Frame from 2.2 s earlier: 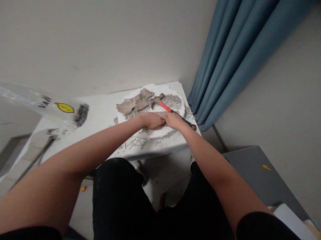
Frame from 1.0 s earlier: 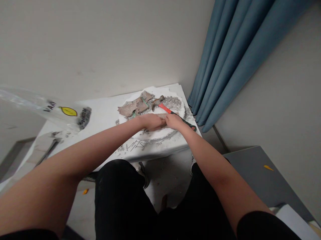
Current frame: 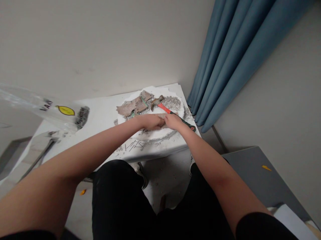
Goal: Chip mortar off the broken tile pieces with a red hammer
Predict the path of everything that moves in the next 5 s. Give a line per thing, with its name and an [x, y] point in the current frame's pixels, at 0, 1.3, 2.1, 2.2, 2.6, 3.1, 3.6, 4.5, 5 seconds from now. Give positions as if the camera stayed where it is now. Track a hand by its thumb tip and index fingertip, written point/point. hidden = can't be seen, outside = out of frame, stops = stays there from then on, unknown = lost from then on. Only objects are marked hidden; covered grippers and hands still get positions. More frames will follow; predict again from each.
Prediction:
thin metal nail: hidden hidden hidden hidden [142, 122] [144, 126] [141, 127] stops
left hand: [160, 128]/[159, 128] [161, 124]/[160, 124] [157, 114]/[155, 117] [153, 118]/[152, 119] [142, 124]/[140, 123] [140, 128]/[139, 126] [142, 130]/[142, 129] stops
right hand: [165, 118]/[165, 119] [164, 120]/[164, 121] [164, 120]/[164, 121] [164, 117]/[164, 120] [159, 117]/[159, 121] [151, 125]/[152, 129] [152, 125]/[150, 134] stops

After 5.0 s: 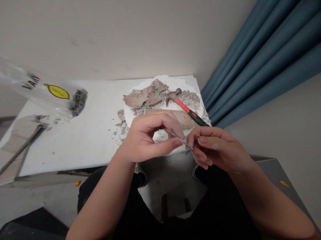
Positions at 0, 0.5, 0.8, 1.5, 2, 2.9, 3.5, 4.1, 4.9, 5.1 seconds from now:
thin metal nail: [181, 140] [181, 140] [181, 140] [178, 131] [166, 129] hidden hidden hidden hidden hidden
thin metal nail: [192, 146] [190, 145] [191, 144] [187, 128] [174, 125] hidden hidden hidden hidden hidden
left hand: [186, 144]/[181, 142] [186, 146]/[180, 140] [184, 148]/[181, 140] [182, 130]/[174, 132] [174, 130]/[163, 131] [131, 131]/[128, 130] [169, 128]/[168, 126] stops
right hand: [197, 139]/[189, 148] [192, 147]/[189, 150] [192, 145]/[189, 149] [190, 122]/[189, 125] [175, 124]/[180, 122] [177, 125]/[177, 126] [174, 126]/[175, 129] stops

